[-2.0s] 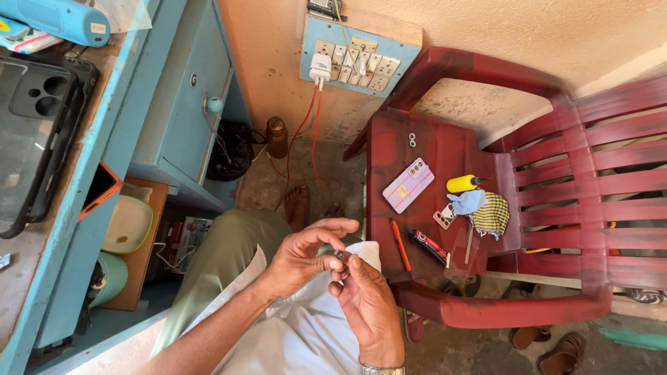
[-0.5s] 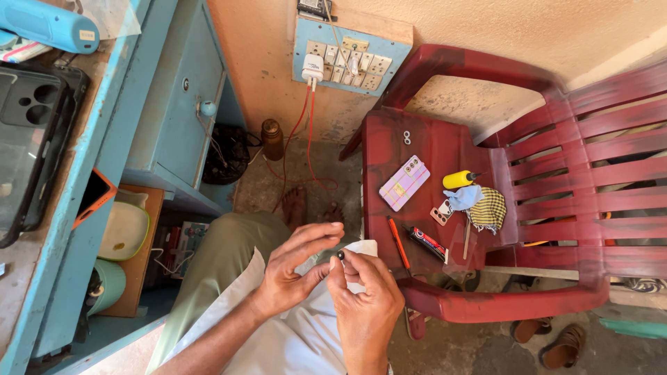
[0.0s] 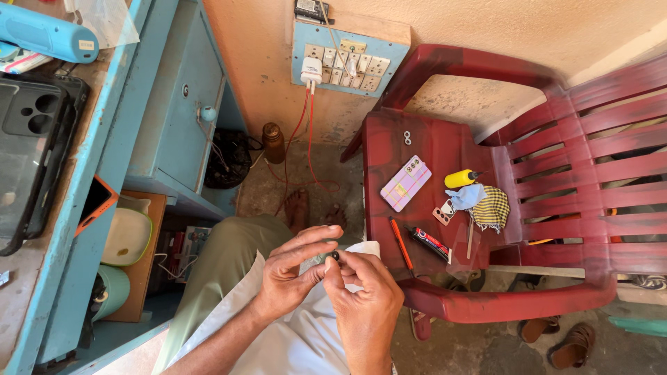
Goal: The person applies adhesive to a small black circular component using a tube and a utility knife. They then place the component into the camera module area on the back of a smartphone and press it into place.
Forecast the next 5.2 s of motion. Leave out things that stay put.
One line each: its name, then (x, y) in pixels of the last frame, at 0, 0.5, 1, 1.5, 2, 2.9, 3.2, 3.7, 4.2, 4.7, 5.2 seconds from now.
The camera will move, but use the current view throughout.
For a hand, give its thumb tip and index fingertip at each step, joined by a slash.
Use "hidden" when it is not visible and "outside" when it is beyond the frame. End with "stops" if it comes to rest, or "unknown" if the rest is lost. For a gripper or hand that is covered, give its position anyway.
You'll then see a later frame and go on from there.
small black circular component: (336, 255) (336, 256) (336, 258) (339, 261) (342, 263) (362, 271) (359, 276) (368, 278) (366, 275) (357, 274) (352, 264)
left hand: (332, 271)/(335, 245) (332, 271)/(334, 249) (332, 271)/(334, 250) (333, 271)/(332, 248) (315, 253)/(315, 234) (333, 276)/(337, 240) (353, 289)/(350, 261) (364, 293)/(361, 253) (362, 284)/(345, 234) (355, 284)/(345, 233) (348, 274)/(337, 223)
right hand: (331, 262)/(342, 251) (331, 262)/(340, 251) (332, 263)/(343, 252) (334, 270)/(348, 252) (338, 271)/(351, 255) (360, 279)/(363, 266) (370, 285)/(358, 275) (378, 285)/(359, 267) (389, 284)/(366, 278) (387, 280)/(366, 266) (386, 276)/(369, 268)

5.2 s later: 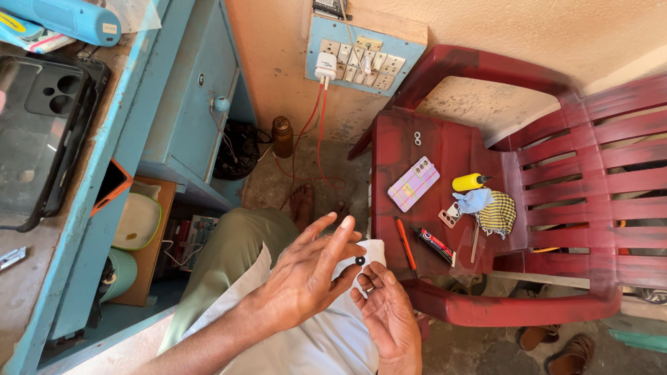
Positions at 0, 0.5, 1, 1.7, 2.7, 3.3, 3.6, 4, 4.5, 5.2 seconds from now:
small black circular component: (360, 260) (354, 253) (351, 250) (350, 249) (307, 228) (298, 228) stops
orange utility knife: (405, 244) (405, 244) (405, 244) (405, 244) (401, 238) (389, 271) (358, 283) (335, 297) (331, 298) (324, 301)
left hand: (355, 270)/(348, 218) (350, 261)/(336, 211) (349, 258)/(333, 207) (348, 256)/(333, 206) (299, 232)/(306, 200) (286, 230)/(306, 202) (286, 230)/(303, 205) (285, 229)/(302, 208) stops
right hand: (391, 275)/(373, 266) (389, 274)/(373, 266) (388, 274)/(373, 267) (388, 274)/(373, 267) (404, 253)/(409, 254) (371, 271)/(376, 252) (341, 281)/(345, 261) (317, 289)/(321, 275) (316, 290)/(317, 278) (313, 297)/(309, 286)

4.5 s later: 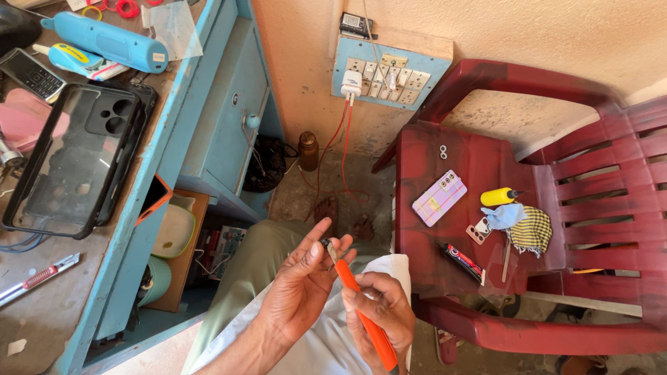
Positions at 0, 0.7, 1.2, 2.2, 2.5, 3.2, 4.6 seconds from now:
orange utility knife: (364, 311) (357, 315) (351, 315) (350, 318) (352, 315) (354, 317) (365, 292)
right hand: (345, 303)/(346, 291) (342, 310)/(339, 299) (336, 309)/(334, 297) (333, 312)/(331, 301) (338, 308)/(336, 297) (338, 316)/(338, 305) (368, 292)/(364, 276)

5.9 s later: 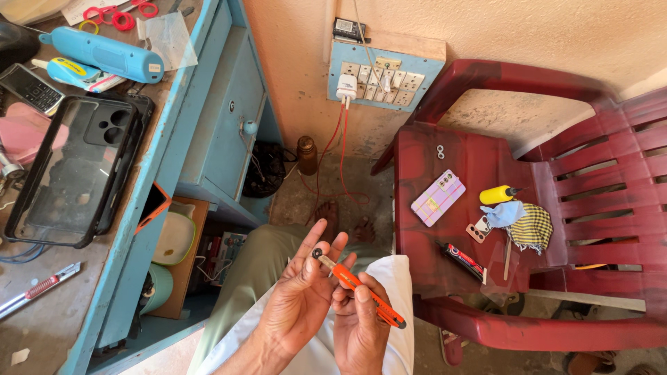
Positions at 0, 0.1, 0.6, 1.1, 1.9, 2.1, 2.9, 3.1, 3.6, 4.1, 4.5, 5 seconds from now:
small black circular component: (317, 253) (317, 253) (317, 253) (318, 251) (315, 250) (318, 252) (328, 258) (331, 261) (332, 261) (343, 268) (342, 269) (341, 274)
orange utility knife: (364, 293) (365, 293) (366, 293) (365, 292) (351, 319) (351, 319) (396, 303) (412, 298) (413, 300) (411, 291) (410, 294) (422, 296)
left hand: (309, 259)/(325, 224) (310, 257)/(325, 225) (310, 259)/(325, 226) (311, 260)/(325, 227) (309, 258)/(317, 216) (311, 261)/(316, 233) (317, 265)/(326, 243) (319, 266)/(332, 246) (318, 265)/(334, 247) (333, 268)/(347, 251) (331, 266)/(339, 261) (330, 272)/(335, 273)
right hand: (367, 293)/(362, 278) (367, 292)/(364, 276) (368, 292)/(365, 276) (367, 292)/(363, 275) (333, 317)/(348, 305) (333, 316)/(345, 306) (395, 307)/(394, 282) (412, 301)/(408, 277) (411, 304)/(409, 279) (400, 294)/(402, 274) (397, 292)/(398, 275) (404, 288)/(401, 273)

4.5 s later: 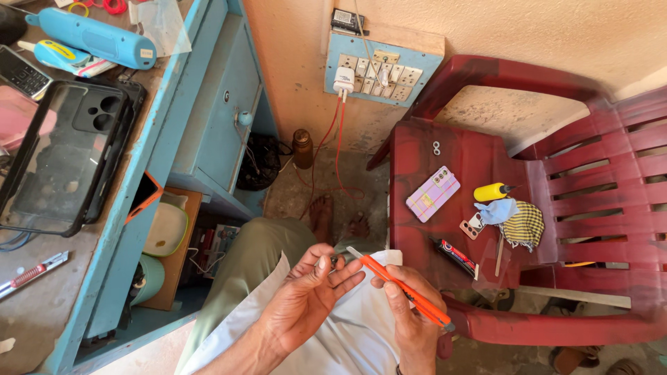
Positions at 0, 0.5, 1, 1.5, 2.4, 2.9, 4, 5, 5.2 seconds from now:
small black circular component: (333, 261) (333, 267) (333, 278) (332, 279) (333, 284) (327, 279) (330, 270) (336, 283) (338, 283)
orange utility knife: (401, 289) (413, 291) (357, 295) (354, 297) (360, 301) (383, 306) (401, 330) (398, 322) (397, 322)
left hand: (322, 259)/(331, 254) (322, 265)/(326, 267) (324, 274)/(329, 277) (325, 274)/(331, 281) (319, 282)/(335, 278) (315, 279)/(331, 260) (312, 270)/(331, 264) (329, 299)/(338, 271) (330, 298)/(339, 272)
right hand: (389, 286)/(390, 269) (396, 282)/(394, 267) (332, 290)/(341, 275) (332, 288)/(336, 278) (329, 290)/(348, 277) (356, 303)/(373, 284) (395, 329)/(395, 305) (384, 321)/(384, 303) (382, 322)/(384, 304)

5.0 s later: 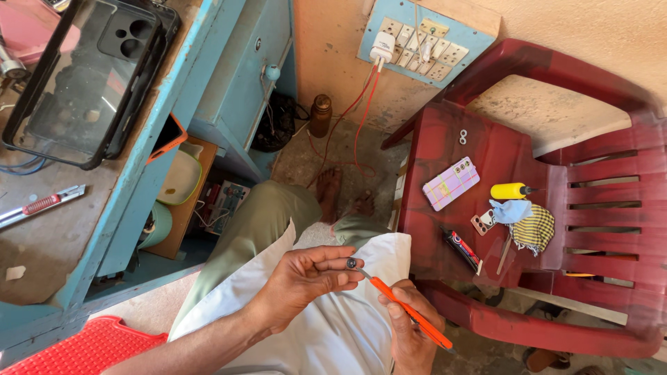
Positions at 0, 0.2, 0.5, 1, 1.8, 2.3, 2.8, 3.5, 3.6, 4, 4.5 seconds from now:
small black circular component: (351, 262) (352, 263) (353, 265) (354, 268) (354, 273) stops
left hand: (343, 278)/(354, 251) (344, 277)/(354, 252) (346, 278)/(355, 256) (348, 279)/(355, 259) (345, 280)/(356, 266) (346, 282)/(357, 262) (344, 284)/(355, 267) (344, 282)/(349, 252) (343, 282)/(348, 251) (342, 281)/(345, 246) (342, 282)/(344, 245)

